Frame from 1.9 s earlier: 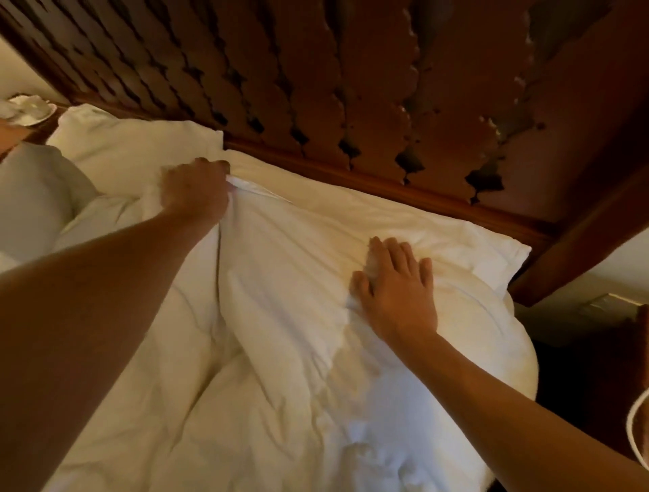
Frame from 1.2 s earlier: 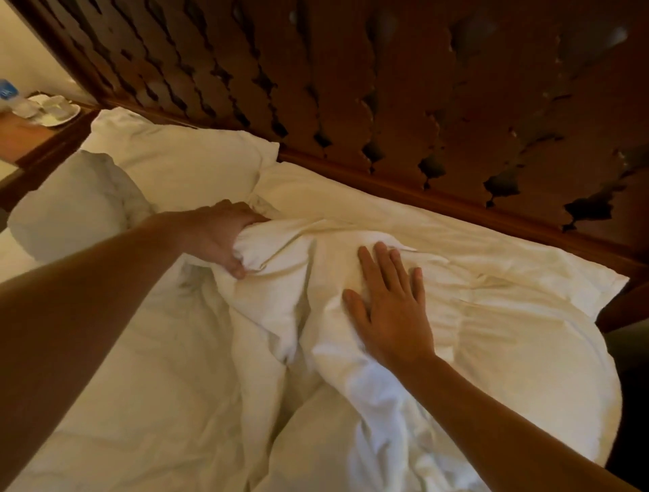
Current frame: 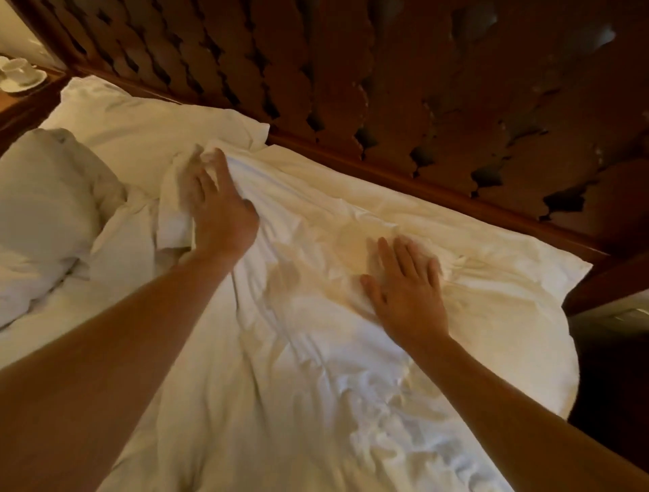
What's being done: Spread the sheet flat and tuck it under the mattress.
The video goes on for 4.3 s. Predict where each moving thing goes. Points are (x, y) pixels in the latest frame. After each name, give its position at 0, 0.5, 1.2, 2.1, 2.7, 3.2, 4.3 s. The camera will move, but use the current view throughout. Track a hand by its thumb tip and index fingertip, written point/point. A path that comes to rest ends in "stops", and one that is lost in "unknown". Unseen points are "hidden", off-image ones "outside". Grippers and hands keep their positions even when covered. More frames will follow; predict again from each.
white duvet: (284, 345) (337, 409) outside outside outside outside outside
left hand: (237, 201)/(211, 152) (373, 270)/(355, 238) outside outside outside outside outside
right hand: (367, 274)/(383, 239) (524, 338)/(548, 306) outside outside (129, 456)/(110, 438) (83, 436)/(90, 422) (183, 433)/(180, 393)

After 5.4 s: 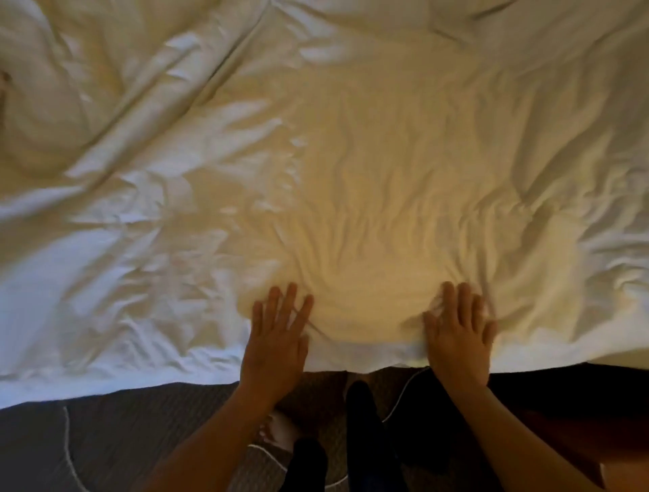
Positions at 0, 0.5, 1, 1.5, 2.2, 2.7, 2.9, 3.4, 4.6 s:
white duvet: (335, 172) (181, 190) (137, 122) (170, 54) (151, 28) (170, 72) (151, 79) (120, 157) outside
left hand: (301, 335)/(304, 297) (196, 366)/(181, 324) (99, 224)/(92, 197) (121, 118)/(98, 69) (67, 26)/outside (77, 96)/(54, 80) (154, 173)/(147, 141) (107, 261)/(99, 230) outside
right hand: (433, 312)/(454, 288) (226, 335)/(237, 293) (183, 226)/(202, 192) (184, 88)/(197, 61) (179, 70)/(193, 48) (246, 71)/(271, 52) (167, 177)/(174, 144) (122, 263)/(138, 226) outside

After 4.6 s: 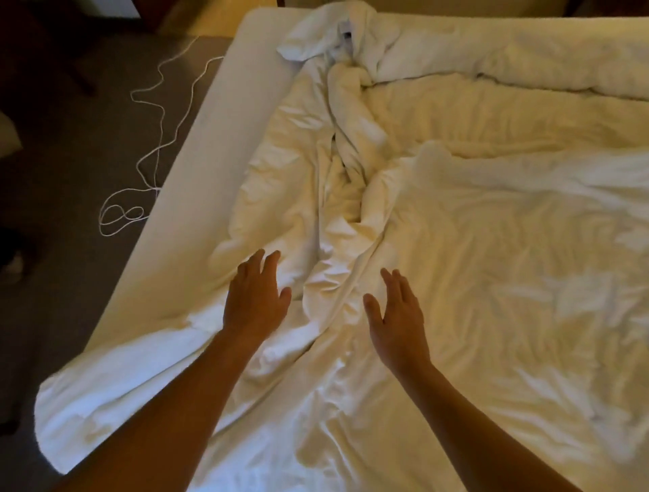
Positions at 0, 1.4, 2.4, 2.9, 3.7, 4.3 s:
white duvet: (436, 249) (364, 170) (361, 182) (338, 238) (271, 271) (171, 298)
left hand: (288, 284)/(274, 248) (289, 166)/(287, 131) (291, 239)/(297, 216) (253, 336)/(259, 305) (128, 434)/(133, 405) (62, 361)/(65, 339)
right hand: (370, 294)/(386, 269) (303, 192)/(321, 177) (328, 232)/(337, 211) (296, 347)/(303, 315) (230, 402)/(252, 361) (44, 404)/(81, 363)

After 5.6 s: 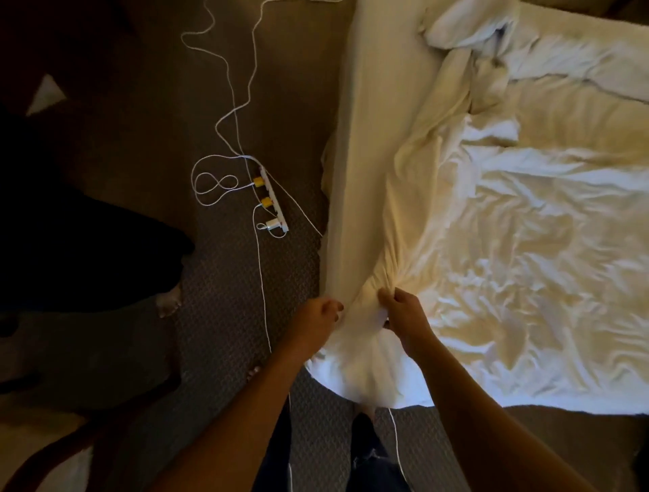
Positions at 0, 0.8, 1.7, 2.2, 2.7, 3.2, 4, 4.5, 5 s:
white duvet: (527, 223) (581, 213) (617, 146) outside outside outside outside outside outside
left hand: (332, 303)/(344, 311) (413, 242)/(404, 246) (408, 180)/(402, 183) (444, 188)/(442, 185) (476, 157)/(461, 142) (463, 148)/(453, 149) (472, 139)/(462, 152) (514, 75)/(509, 79) (515, 72)/(538, 58)
right hand: (376, 288)/(374, 305) (393, 302)/(388, 320) (397, 225)/(387, 225) (446, 232)/(428, 230) (455, 183)/(456, 185) (481, 174)/(462, 173) (529, 192)/(504, 189) (518, 156)/(518, 171) (522, 85)/(516, 82)

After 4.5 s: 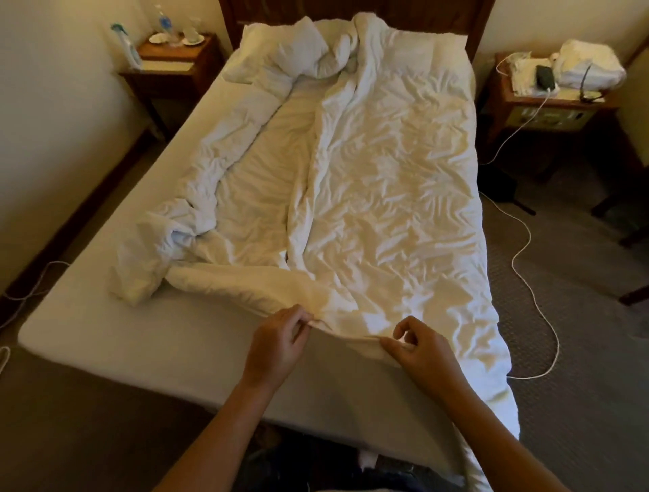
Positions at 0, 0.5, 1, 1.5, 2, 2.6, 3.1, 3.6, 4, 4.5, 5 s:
white duvet: (335, 193) (293, 179) (270, 174) (260, 172) (235, 171) (165, 176) (171, 194) (147, 210) (118, 211) (90, 190) (25, 189)
left hand: (308, 325)/(308, 326) (295, 312)/(292, 297) (248, 288)/(252, 288) (230, 270)/(218, 273) (204, 269)/(204, 266) (137, 265)/(124, 276) (145, 295)/(147, 291) (63, 277)/(60, 288) (41, 286)/(34, 290) (64, 270)/(67, 272) outside
right hand: (382, 338)/(394, 340) (309, 310)/(305, 315) (304, 319)/(307, 339) (227, 285)/(237, 277) (226, 273)/(228, 294) (140, 290)/(149, 280) (137, 303)/(124, 314) (99, 311)/(110, 294) (46, 284)/(46, 294) (50, 265)/(41, 274) outside/(9, 261)

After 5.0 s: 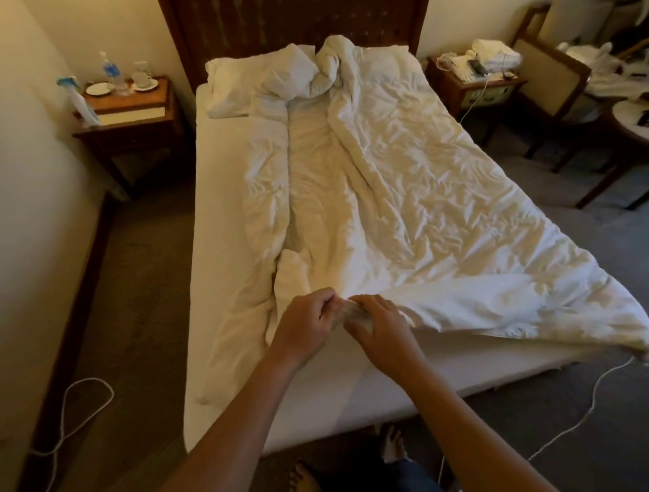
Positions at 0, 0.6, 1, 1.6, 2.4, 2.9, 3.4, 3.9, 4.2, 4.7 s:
white duvet: (385, 213) (376, 200) (370, 211) (265, 223) (261, 295) (248, 362) (249, 387) (264, 361) (289, 352) (310, 358)
left hand: (342, 298)/(335, 314) (266, 326)/(272, 325) (225, 298)/(229, 307) (182, 347)/(185, 340) (117, 421)/(118, 417) outside outside/(179, 491) (195, 474)/(200, 476) (252, 452)/(265, 444) (291, 440)/(308, 435)
right hand: (347, 319)/(350, 304) (372, 275)/(377, 287) (314, 319)/(315, 312) (211, 320)/(212, 324) (230, 421)/(227, 430) (247, 489)/outside outside outside (282, 465)/(273, 465) (302, 482)/(293, 480)

